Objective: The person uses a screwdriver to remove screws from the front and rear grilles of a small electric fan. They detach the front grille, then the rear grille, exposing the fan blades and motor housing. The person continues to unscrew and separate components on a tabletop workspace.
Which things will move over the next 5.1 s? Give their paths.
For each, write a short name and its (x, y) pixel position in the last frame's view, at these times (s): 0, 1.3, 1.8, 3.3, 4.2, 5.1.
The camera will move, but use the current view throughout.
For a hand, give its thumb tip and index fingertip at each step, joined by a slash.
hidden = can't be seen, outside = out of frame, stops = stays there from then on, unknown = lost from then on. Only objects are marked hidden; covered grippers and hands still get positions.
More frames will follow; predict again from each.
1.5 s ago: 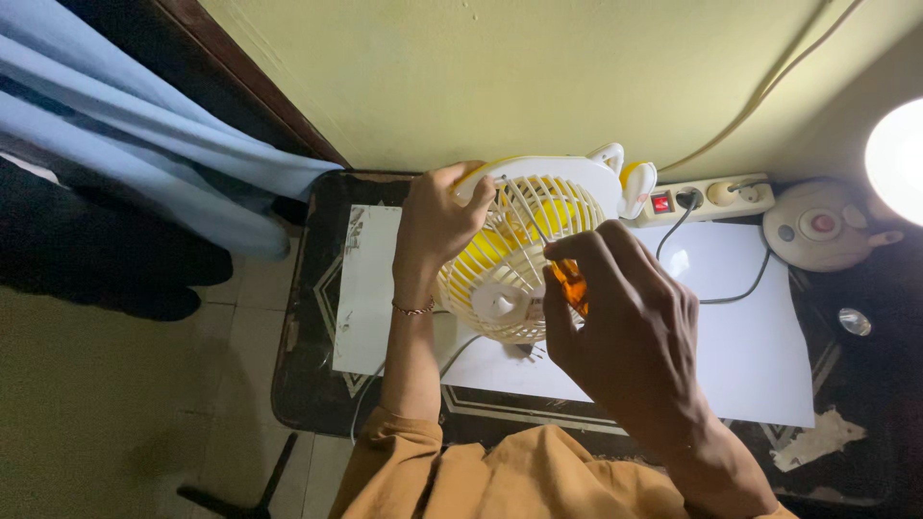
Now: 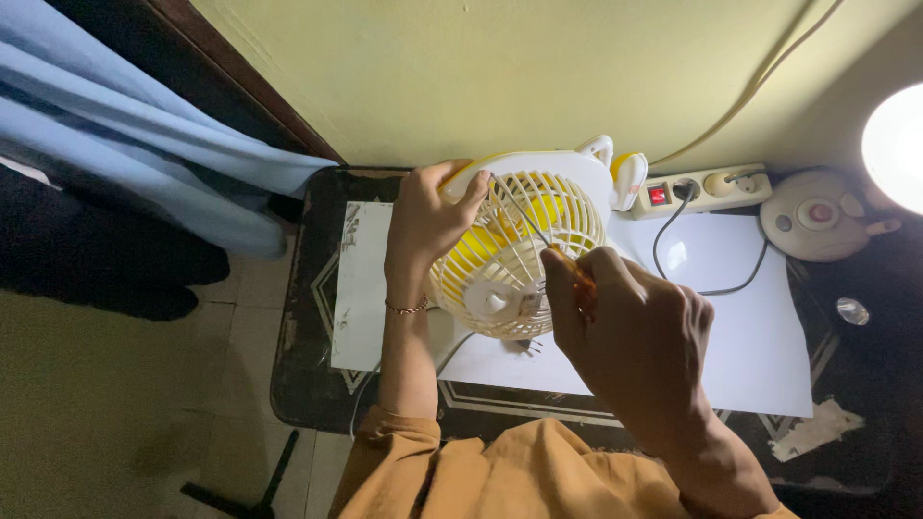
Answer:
small yellow and white electric fan: (519, 239) (521, 239) (523, 239) (522, 247) (499, 249) (523, 276)
orange-handled screwdriver: (557, 254) (555, 257) (557, 257) (666, 323) (605, 353) (605, 353)
left hand: (488, 172)/(480, 163) (485, 172)/(480, 163) (486, 174)/(478, 161) (474, 190)/(474, 186) (471, 195)/(468, 173) (437, 237)/(418, 201)
right hand: (553, 270)/(582, 287) (558, 280)/(567, 262) (550, 275)/(576, 272) (662, 324)/(685, 314) (489, 190)/(486, 167) (480, 255)/(481, 203)

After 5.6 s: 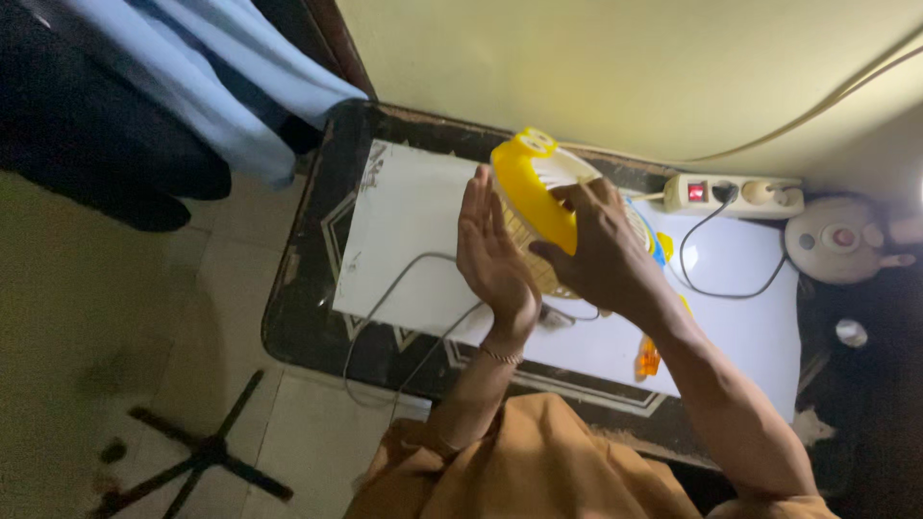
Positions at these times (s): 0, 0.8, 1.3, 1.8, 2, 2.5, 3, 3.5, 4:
small yellow and white electric fan: (555, 216) (628, 191) (618, 191) (635, 221) (631, 212) (596, 210) (617, 182) (563, 193) (539, 192)
small metal screw: hidden hidden hidden hidden hidden hidden (492, 292) (537, 312) (570, 314)
left hand: (456, 221)/(475, 176) (477, 229)/(511, 202) (502, 208)/(554, 189) (510, 233)/(543, 216) (520, 232)/(546, 216) (467, 236)/(493, 207) (457, 254)/(500, 205) (509, 268)/(562, 230) (547, 269)/(607, 241)
right hand: (532, 246)/(555, 191) (638, 253)/(685, 196) (595, 317)/(636, 288) (559, 355)/(548, 335) (559, 360)/(544, 326) (609, 302)/(658, 277) (686, 254)/(700, 215) (652, 221)/(631, 196) (612, 211)/(590, 203)

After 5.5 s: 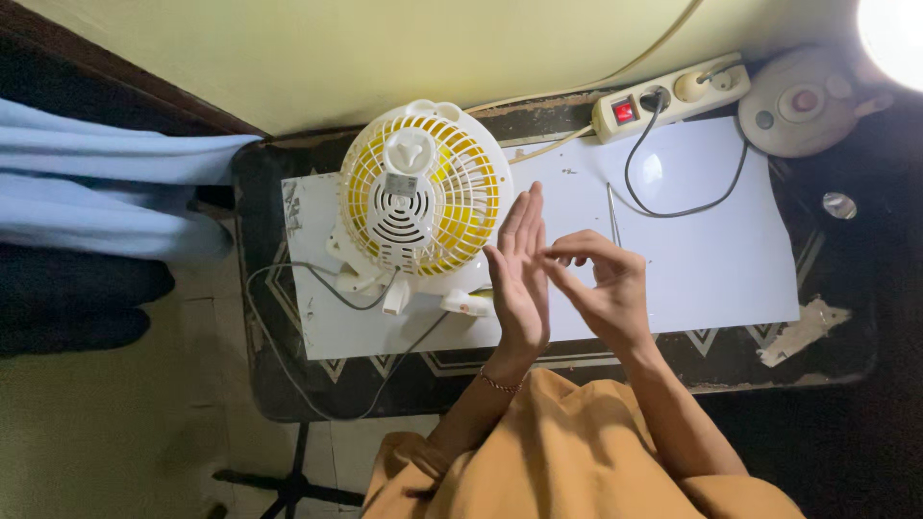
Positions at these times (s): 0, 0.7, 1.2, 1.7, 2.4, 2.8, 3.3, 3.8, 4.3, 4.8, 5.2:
small yellow and white electric fan: (425, 195) (425, 195) (425, 195) (431, 200) (434, 206) (458, 211) (461, 208) (435, 200) (414, 204) (442, 214) (444, 212)
orange-handled screwdriver: (614, 223) (630, 249) (638, 262) (641, 278) (561, 204) (577, 207) (596, 200) (591, 198) (620, 209) (614, 139) (572, 90)
small metal screw: (537, 257) (580, 181) (584, 179) (584, 179) hidden hidden hidden hidden hidden hidden hidden
left hand: (483, 246)/(521, 192) (427, 268)/(456, 236) (322, 217)/(320, 202) (329, 162)/(351, 165) (342, 177)/(357, 174) (344, 182)/(357, 165) (349, 192)/(357, 177) (315, 219)/(347, 202) (358, 260)/(386, 233) (400, 296)/(401, 266) (360, 286)/(357, 256)
right hand: (548, 268)/(546, 253) (583, 187)/(587, 179) (627, 284)/(653, 273) (638, 309)/(643, 296) (535, 203)/(522, 194) (540, 209)/(528, 199) (556, 194)/(545, 181) (561, 201)/(544, 196) (551, 214)/(558, 173) (573, 125)/(558, 111) (533, 94)/(516, 87)

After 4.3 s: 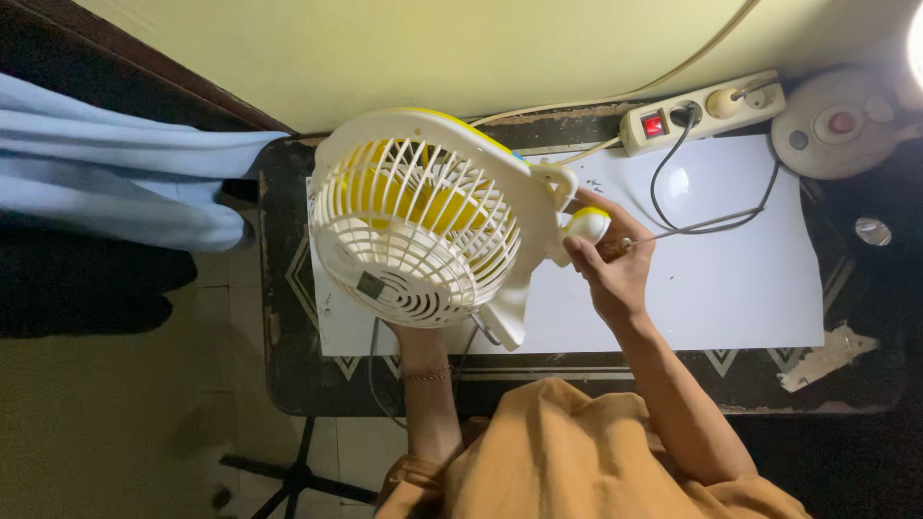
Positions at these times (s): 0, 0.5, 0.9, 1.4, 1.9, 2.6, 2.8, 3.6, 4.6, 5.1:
small yellow and white electric fan: (433, 219) (459, 230) (462, 229) (454, 233) (459, 230) (464, 239) (467, 240) (468, 245) (468, 258) (477, 260)
orange-handled screwdriver: (642, 241) (640, 168) (599, 115) (562, 103) (622, 155) (541, 221) (541, 218) (538, 219) (519, 228) (506, 265)
left hand: (375, 273)/(404, 247) (415, 310)/(417, 280) (375, 300)/(374, 268) (442, 156)/(438, 135) (462, 145)/(450, 145) (472, 160)/(464, 143) (474, 159)/(466, 145) (483, 165)/(471, 153) (480, 179)/(472, 160) (500, 182)/(499, 156)
right hand: (570, 238)/(579, 196) (597, 150)/(582, 135) (557, 117)/(540, 108) (519, 108)/(500, 99) (619, 193)/(610, 127) (552, 247)/(555, 220) (551, 241)/(555, 213) (546, 238)/(549, 215) (516, 246)/(531, 250) (492, 295)/(503, 281)

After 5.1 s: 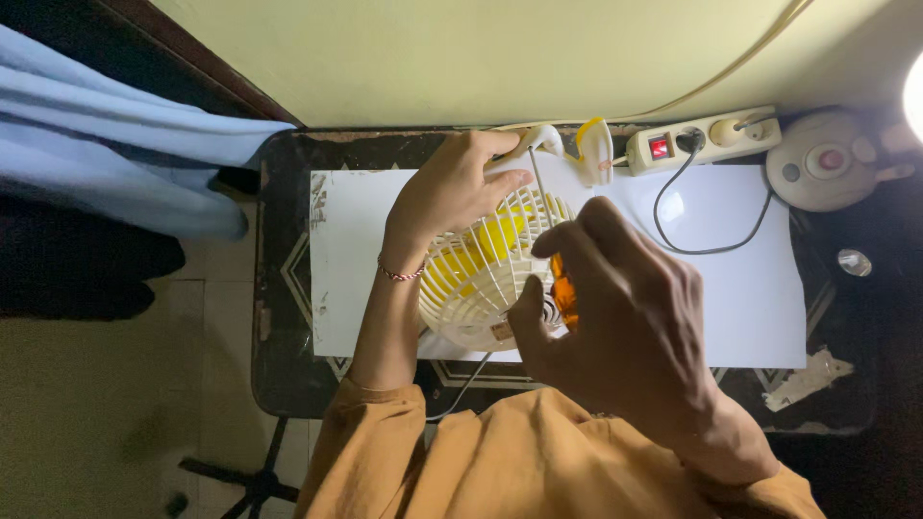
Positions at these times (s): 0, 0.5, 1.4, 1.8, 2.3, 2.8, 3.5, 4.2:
orange-handled screwdriver: (555, 252) (603, 228) (592, 232) (596, 231) (589, 236) (586, 236) (588, 238) (597, 241)
left hand: (534, 174)/(533, 148) (534, 171)/(531, 151) (527, 161)/(510, 153) (524, 153)/(506, 158) (529, 155)/(518, 144) (530, 151)/(514, 127) (526, 151)/(510, 137) (527, 149)/(526, 135)
right hand: (537, 283)/(553, 268) (584, 241)/(624, 227) (601, 259)/(615, 257) (588, 249)/(626, 223) (584, 262)/(607, 246) (585, 265)/(610, 243) (586, 265)/(612, 272) (593, 256)/(619, 255)

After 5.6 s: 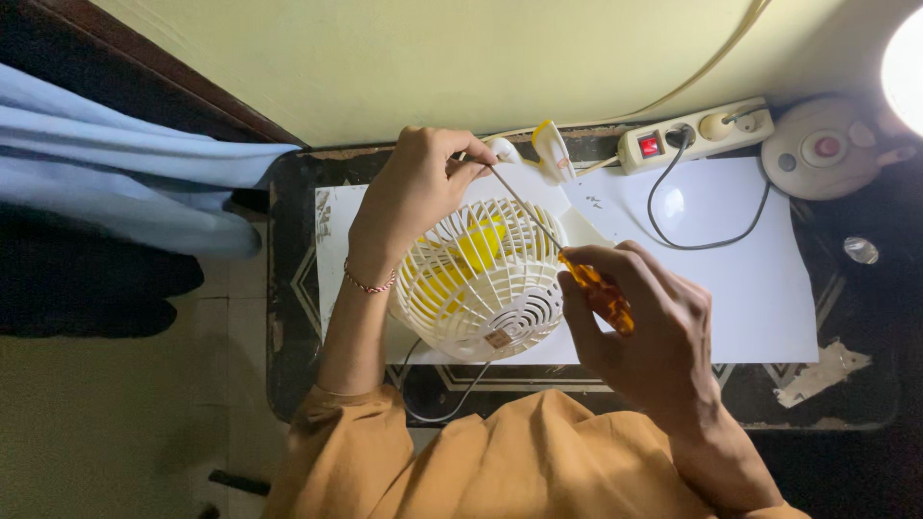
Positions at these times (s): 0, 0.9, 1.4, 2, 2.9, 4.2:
small yellow and white electric fan: (483, 262) (483, 262) (480, 262) (485, 257) (519, 249) (496, 258)
orange-handled screwdriver: (565, 257) (610, 238) (540, 173) (538, 149) (646, 197) (649, 260)
small metal screw: (489, 164) (503, 159) (490, 169) (506, 180) (621, 205) (626, 207)
left hand: (486, 165)/(486, 159) (503, 165)/(481, 156) (491, 173)/(481, 170) (489, 175)/(485, 171) (480, 180)/(475, 170) (499, 174)/(499, 115)
right hand: (565, 278)/(576, 256) (617, 254)/(627, 238) (509, 217)/(518, 196) (512, 190)/(521, 179) (627, 216)/(630, 206) (646, 285)/(651, 244)

